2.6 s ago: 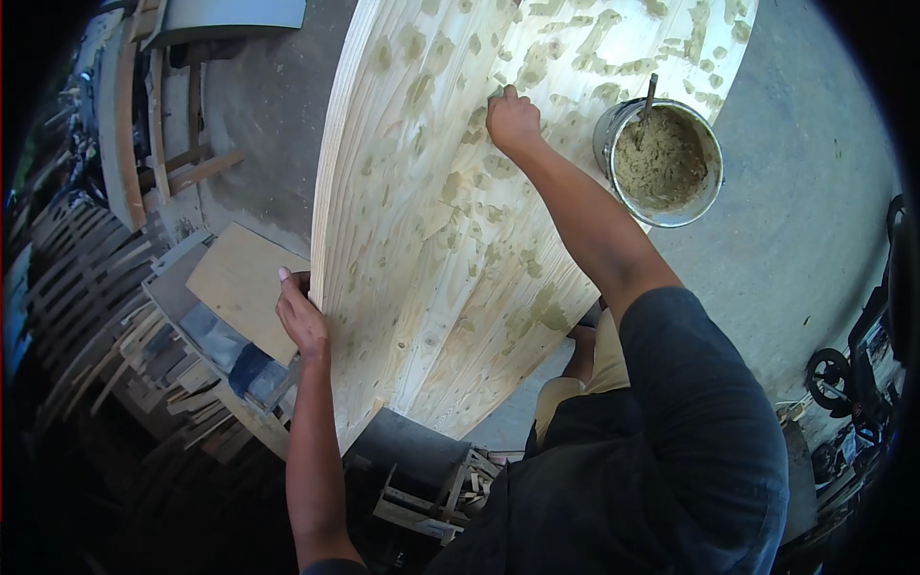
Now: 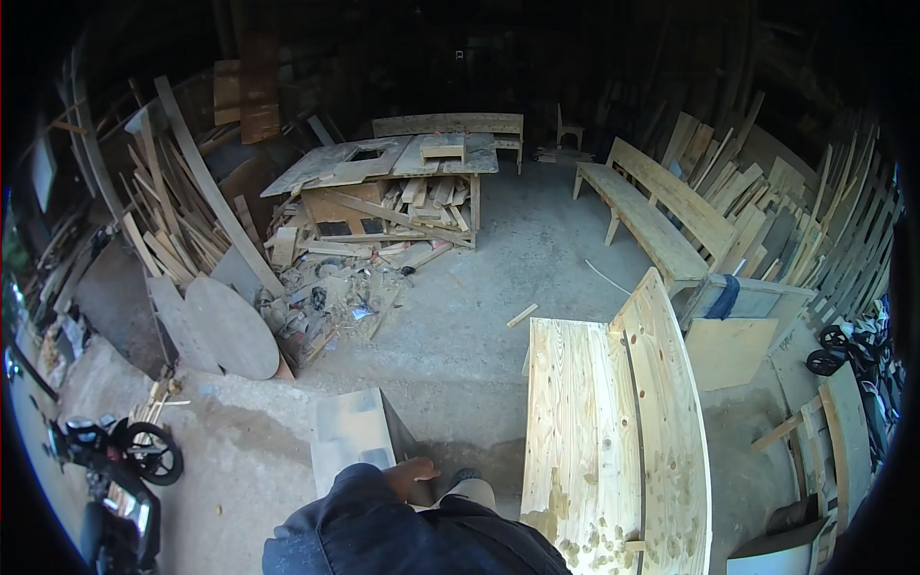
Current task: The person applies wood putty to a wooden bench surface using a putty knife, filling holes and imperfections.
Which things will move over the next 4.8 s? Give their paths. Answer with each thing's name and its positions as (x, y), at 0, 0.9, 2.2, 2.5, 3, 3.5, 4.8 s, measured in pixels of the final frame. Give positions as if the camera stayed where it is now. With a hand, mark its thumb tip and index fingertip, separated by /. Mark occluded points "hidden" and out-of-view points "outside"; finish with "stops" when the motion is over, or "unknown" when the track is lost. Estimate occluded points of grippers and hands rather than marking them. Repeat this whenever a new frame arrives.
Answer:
green-handled putty knife: hidden hidden (549, 541) (503, 533) hidden hidden hidden
gray rectangular box: (362, 438) (370, 453) (318, 438) (324, 428) (331, 432) (331, 432) hidden
left hand: (440, 472)/(425, 476) (370, 465)/(357, 453) (365, 426)/(362, 411) (364, 418)/(362, 413) (377, 422)/(373, 421) (371, 425)/(369, 419) unknown
right hand: outside/(579, 574) (586, 564)/(584, 562) (541, 547)/(545, 544) (502, 536)/(500, 536) (466, 566)/(464, 568) outside unknown

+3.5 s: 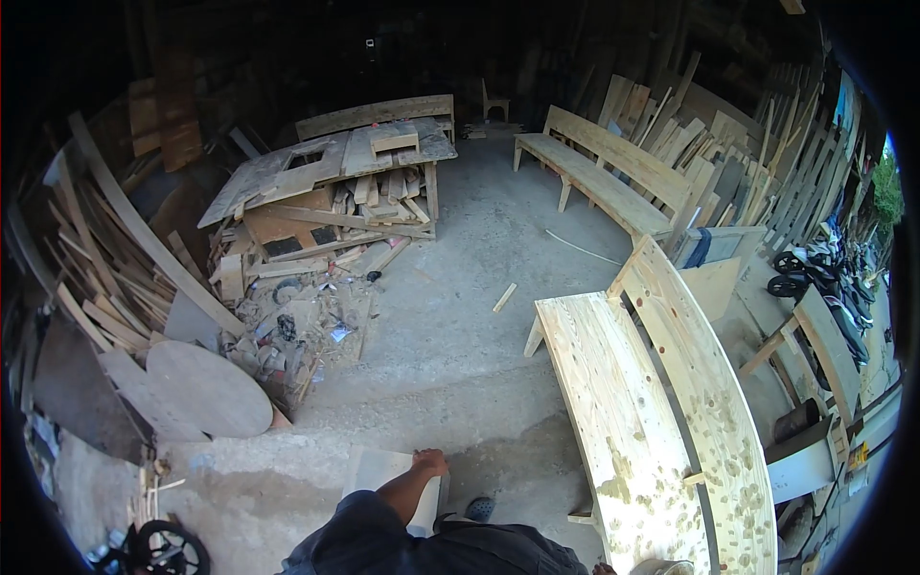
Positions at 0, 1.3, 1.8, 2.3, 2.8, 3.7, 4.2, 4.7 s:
green-handled putty knife: hidden hidden hidden hidden hidden (637, 523) (637, 538) (667, 488)
gray rectangular box: (394, 484) hidden (389, 498) (389, 510) (364, 529) (374, 497) (397, 482) hidden

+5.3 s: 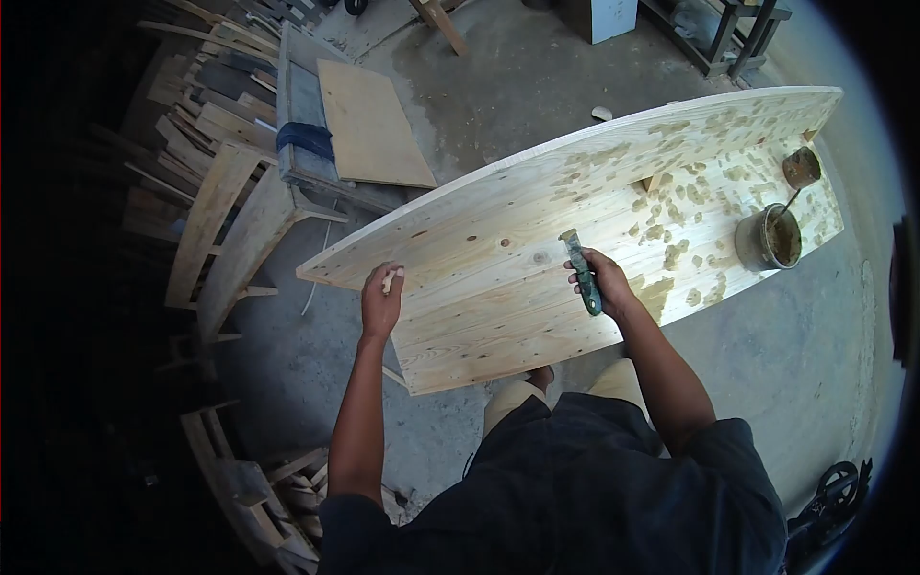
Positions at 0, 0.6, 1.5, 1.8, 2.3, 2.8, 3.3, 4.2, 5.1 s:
green-handled putty knife: (582, 273) (512, 208) (508, 199) (510, 202) (510, 199) (513, 204) (562, 290) (648, 430) (665, 264)
left hand: (402, 272)/(399, 265) (440, 165)/(432, 182) (442, 166)/(432, 185) (442, 167)/(433, 186) (440, 167)/(431, 187) (441, 167)/(431, 184) (441, 169)/(430, 183) (541, 235)/(541, 213) (613, 235)/(606, 215)
right hand: (590, 252)/(576, 252) (507, 212)/(516, 197) (497, 205)/(509, 191) (498, 207)/(510, 192) (502, 208)/(511, 194) (504, 213)/(512, 196) (555, 294)/(562, 286) (641, 427)/(644, 431) (663, 272)/(666, 269)

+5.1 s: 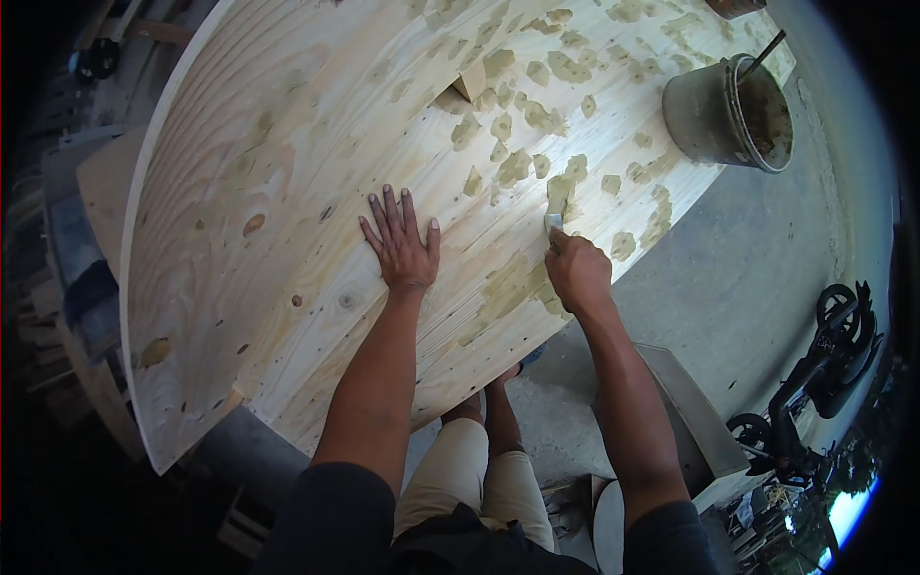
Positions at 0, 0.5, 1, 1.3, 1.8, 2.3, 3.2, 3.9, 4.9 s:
green-handled putty knife: (555, 231) (575, 227) (720, 214) (773, 188) (757, 203) (684, 281) (603, 263) (617, 239) (602, 266)
putty bucket with stirring stick: (727, 115) (727, 115) (727, 115) (730, 112) (722, 130) (694, 166) stops
right hand: (555, 252)/(559, 235) (576, 231)/(580, 218) (714, 206)/(723, 188) (772, 158)/(770, 174) (748, 174)/(749, 180) (678, 273)/(693, 266) (605, 252)/(611, 235) (611, 235)/(618, 223) (599, 277)/(600, 260)

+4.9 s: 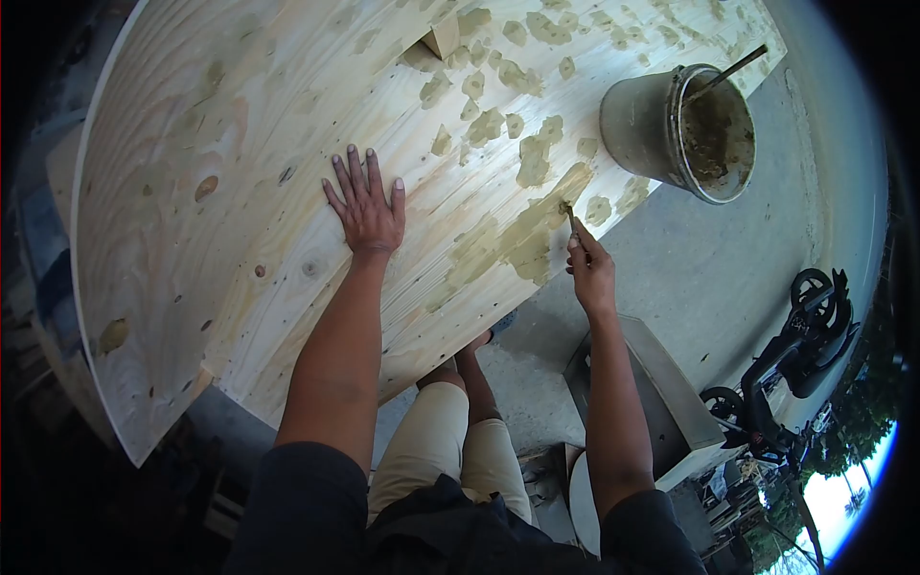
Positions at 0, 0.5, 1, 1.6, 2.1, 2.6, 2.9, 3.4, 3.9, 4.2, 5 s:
green-handled putty knife: (576, 230) (563, 240) (554, 309) hidden hidden hidden hidden hidden hidden hidden hidden
right hand: (573, 241)/(574, 224) (558, 242)/(563, 225) (543, 306)/(551, 286) (760, 339)/(760, 275) (762, 303)/(766, 232) (538, 363)/(554, 296) (345, 435)/(350, 429) (269, 450)/(271, 441) (192, 513)/(191, 508) (180, 461)/(178, 455) (123, 443)/(124, 441)

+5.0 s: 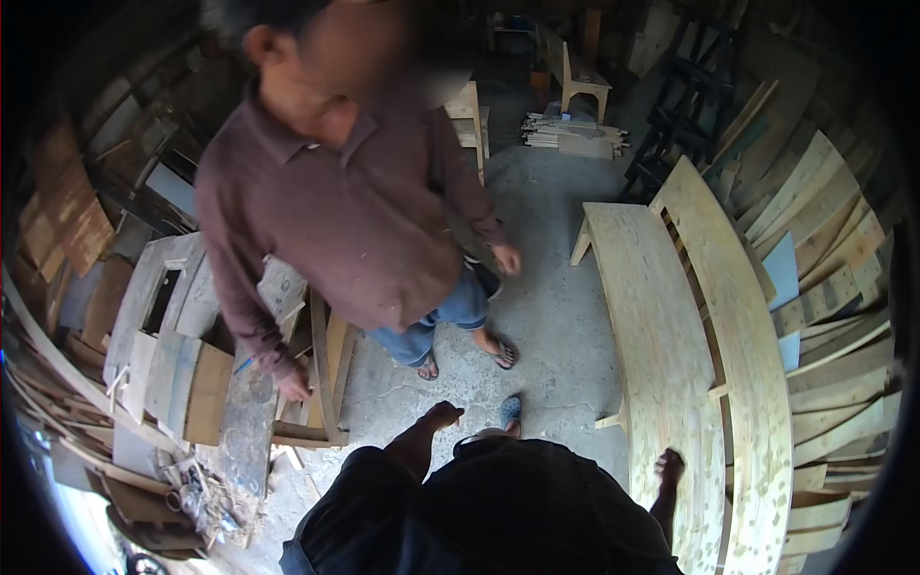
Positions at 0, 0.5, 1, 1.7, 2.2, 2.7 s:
left hand: (466, 409)/(457, 425) (483, 309)/(476, 326) (495, 248)/(488, 256) (471, 132)/(467, 136) (489, 139)/(486, 147) (448, 85)/(447, 92)
right hand: (666, 452)/(662, 453) (639, 390)/(637, 390) (673, 231)/(675, 234) (698, 229)/(701, 238) (585, 162)/(585, 165) (588, 135)/(588, 138)

